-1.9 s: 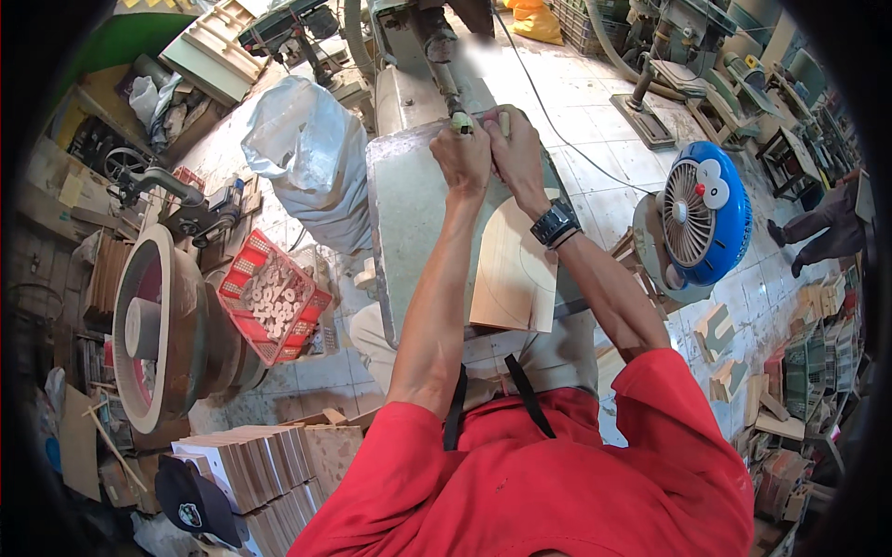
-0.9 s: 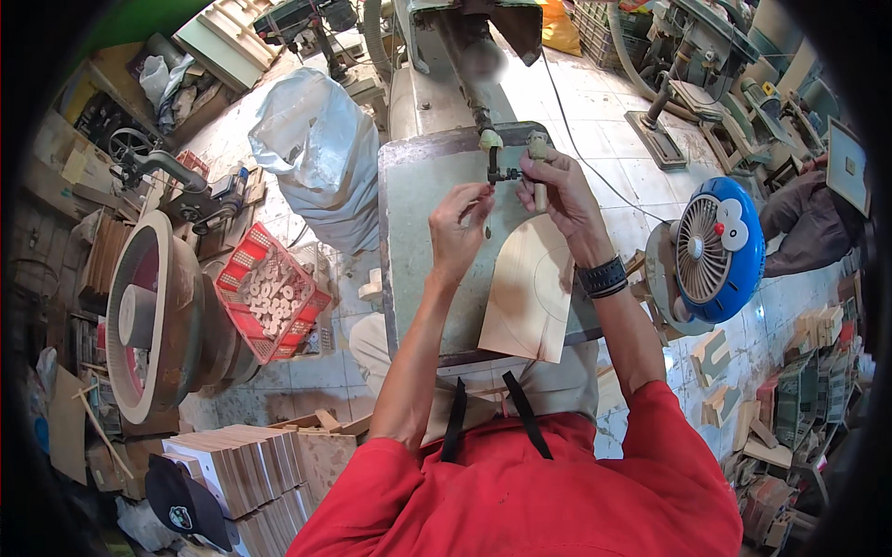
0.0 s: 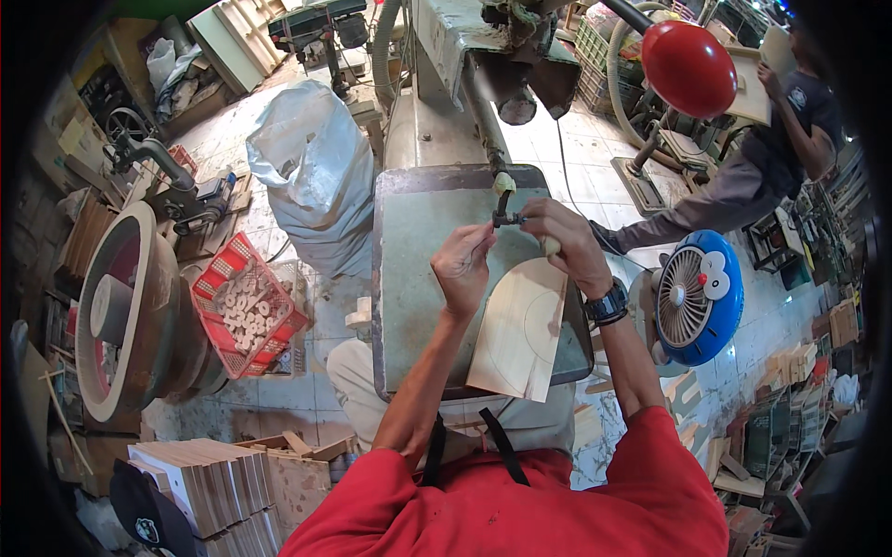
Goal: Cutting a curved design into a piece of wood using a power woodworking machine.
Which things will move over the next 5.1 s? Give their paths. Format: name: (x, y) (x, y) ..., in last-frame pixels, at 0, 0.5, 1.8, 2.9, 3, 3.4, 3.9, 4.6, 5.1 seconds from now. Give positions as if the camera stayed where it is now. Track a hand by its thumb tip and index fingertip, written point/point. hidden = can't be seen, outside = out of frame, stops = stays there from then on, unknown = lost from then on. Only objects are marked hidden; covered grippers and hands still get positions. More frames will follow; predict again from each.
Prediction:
saw blade clamp with taped T-handle: (541, 226) (546, 221) (541, 221) (537, 215) stops
left hand: (489, 234)/(490, 219) (492, 230)/(493, 218) (493, 228)/(494, 219) (491, 229)/(494, 220) (490, 228)/(493, 220) (490, 228)/(492, 220) (486, 228)/(492, 220) (479, 230)/(484, 216) (489, 213)/(464, 161)
right hand: (540, 246)/(530, 227) (535, 232)/(531, 215) (531, 221)/(529, 206) (531, 218)/(536, 190) (530, 213)/(533, 186) (531, 201)/(525, 182) (527, 196)/(516, 192) (524, 191)/(512, 195) (546, 189)/(519, 188)

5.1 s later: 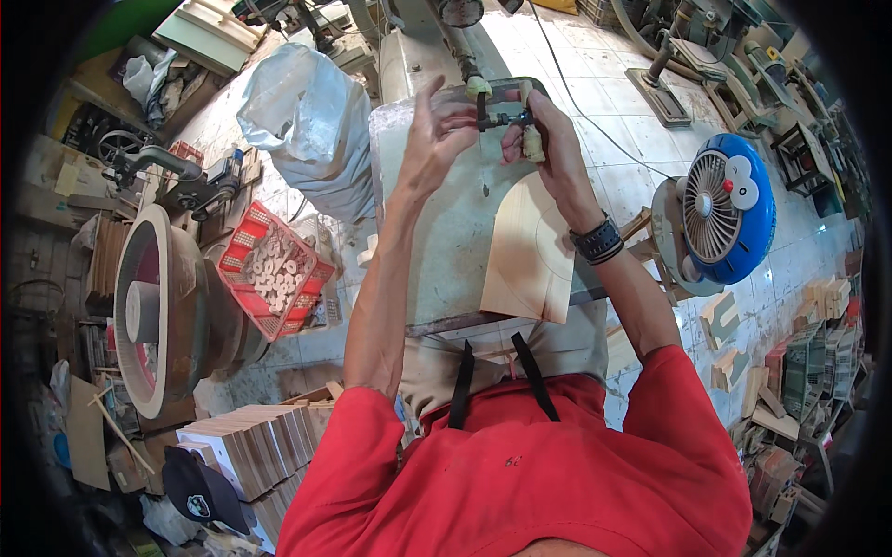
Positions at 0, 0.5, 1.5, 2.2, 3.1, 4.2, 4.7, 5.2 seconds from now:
left hand: (476, 127)/(444, 81) (486, 53)/(448, 49) (487, 38)/(475, 28) (479, 46)/(474, 23) (513, 95)/(465, 49) (375, 270)/(354, 265) (376, 272)/(350, 269) (374, 270)/(351, 259)
right hand: (533, 93)/(507, 98) (533, 85)/(507, 100) (541, 86)/(534, 107) (529, 92)/(532, 101) (520, 83)/(506, 106) (536, 210)/(522, 187) stops

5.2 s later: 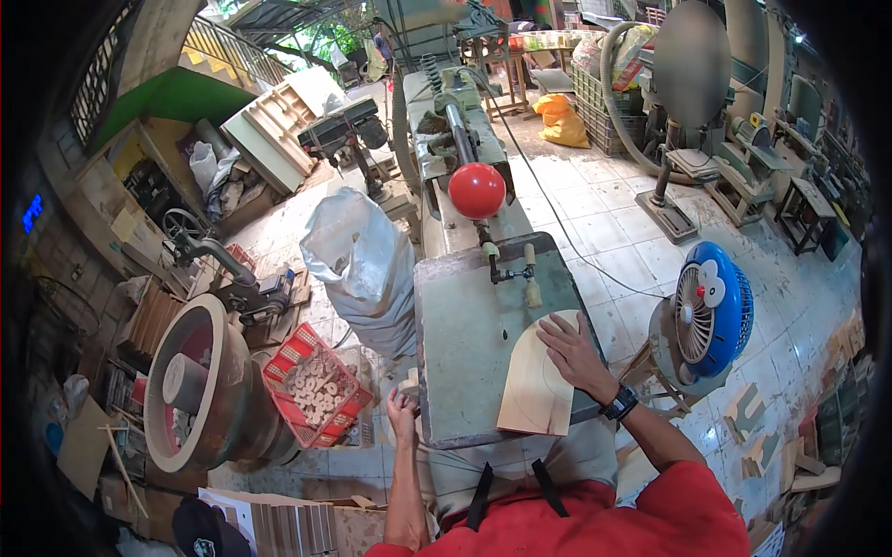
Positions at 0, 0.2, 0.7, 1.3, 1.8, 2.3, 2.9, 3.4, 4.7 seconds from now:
arched wooden block with pencil curves: (542, 376) (545, 378) (541, 378) (541, 382) (539, 365) (535, 340) stops
left hand: (411, 400)/(391, 389) (373, 356)/(336, 342) (471, 35)/(508, 120) (462, 313)/(429, 284) (523, 418)/(512, 383) (522, 389)/(511, 359) (517, 385)/(508, 355) stops
right hand: (549, 353)/(539, 334) (552, 355)/(540, 337) (550, 350)/(539, 332) (554, 347)/(542, 330) (544, 333)/(533, 314) (531, 312)/(524, 293) (528, 309)/(520, 289) stops

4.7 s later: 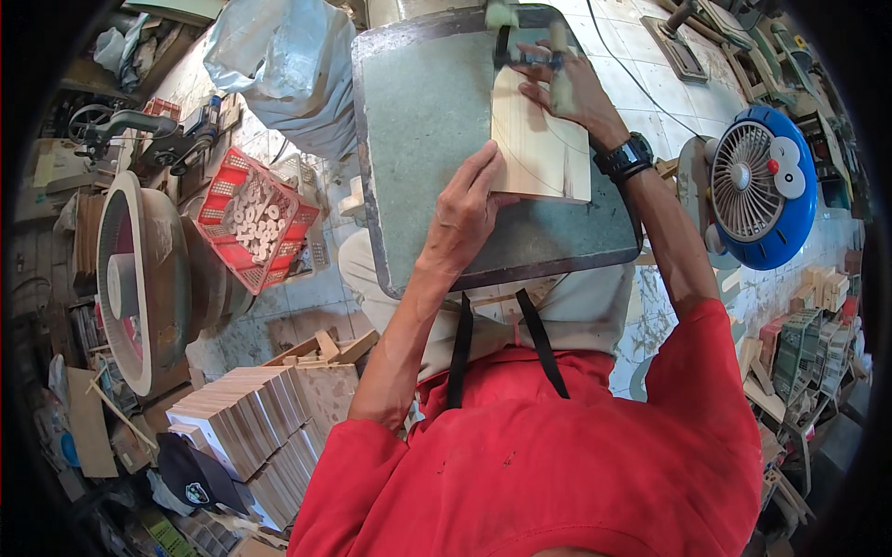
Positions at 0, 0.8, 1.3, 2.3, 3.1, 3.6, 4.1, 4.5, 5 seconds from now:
left hand: (507, 194)/(503, 153) (505, 191)/(502, 150) (502, 189)/(501, 150) (505, 186)/(502, 147) (503, 184)/(501, 144) (501, 182)/(501, 144) (496, 180)/(498, 141) stops

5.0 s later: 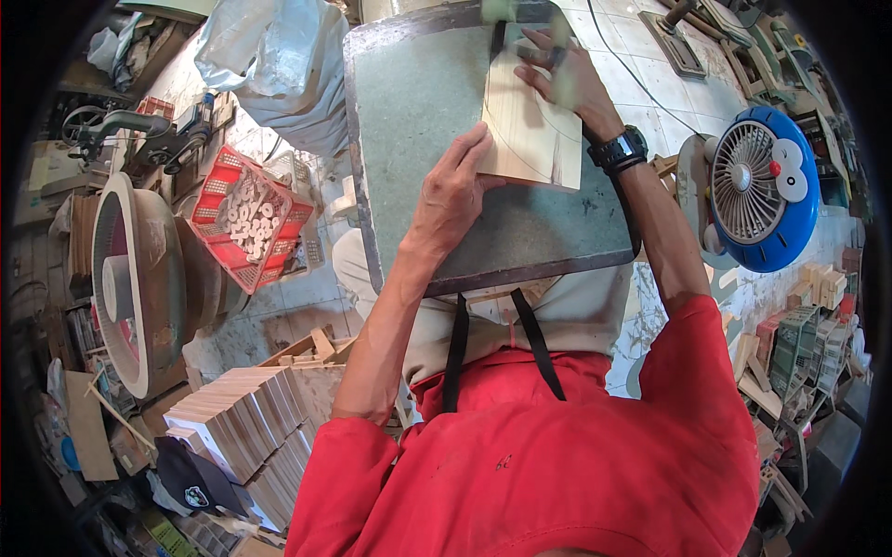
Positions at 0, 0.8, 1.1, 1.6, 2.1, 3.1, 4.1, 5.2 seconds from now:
left hand: (490, 177)/(493, 136) (492, 173)/(493, 134) (488, 172)/(491, 132) (483, 170)/(490, 129) (482, 168)/(489, 127) (478, 163)/(487, 122) (471, 157)/(486, 118) (469, 160)/(475, 122)
right hand: (516, 71)/(513, 47) (515, 71)/(514, 47) (516, 71)/(514, 44) (519, 70)/(517, 46) (520, 68)/(520, 46) (509, 85)/(491, 68) (507, 84)/(495, 60) (513, 73)/(498, 56)

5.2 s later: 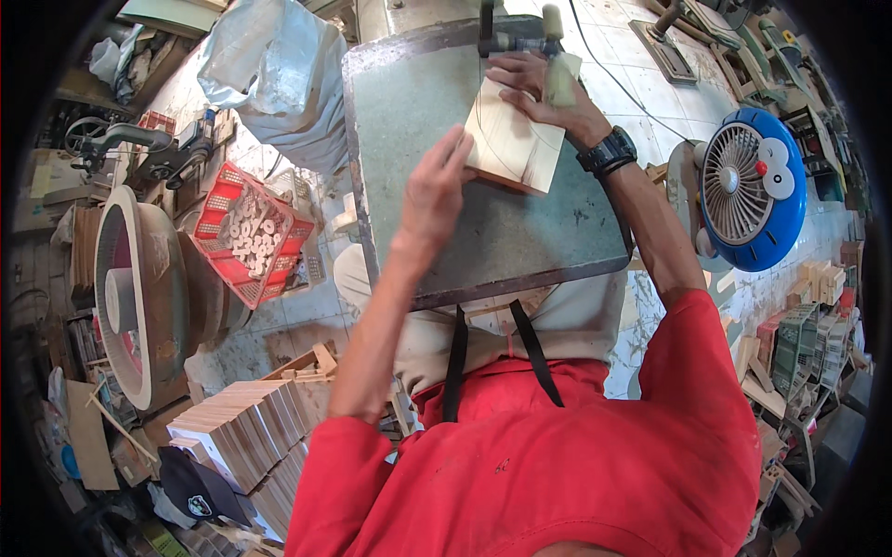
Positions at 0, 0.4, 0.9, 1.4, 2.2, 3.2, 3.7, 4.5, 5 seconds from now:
left hand: (464, 175)/(470, 139) (563, 194)/(468, 155) (552, 185)/(470, 151) (552, 181)/(468, 149) unknown

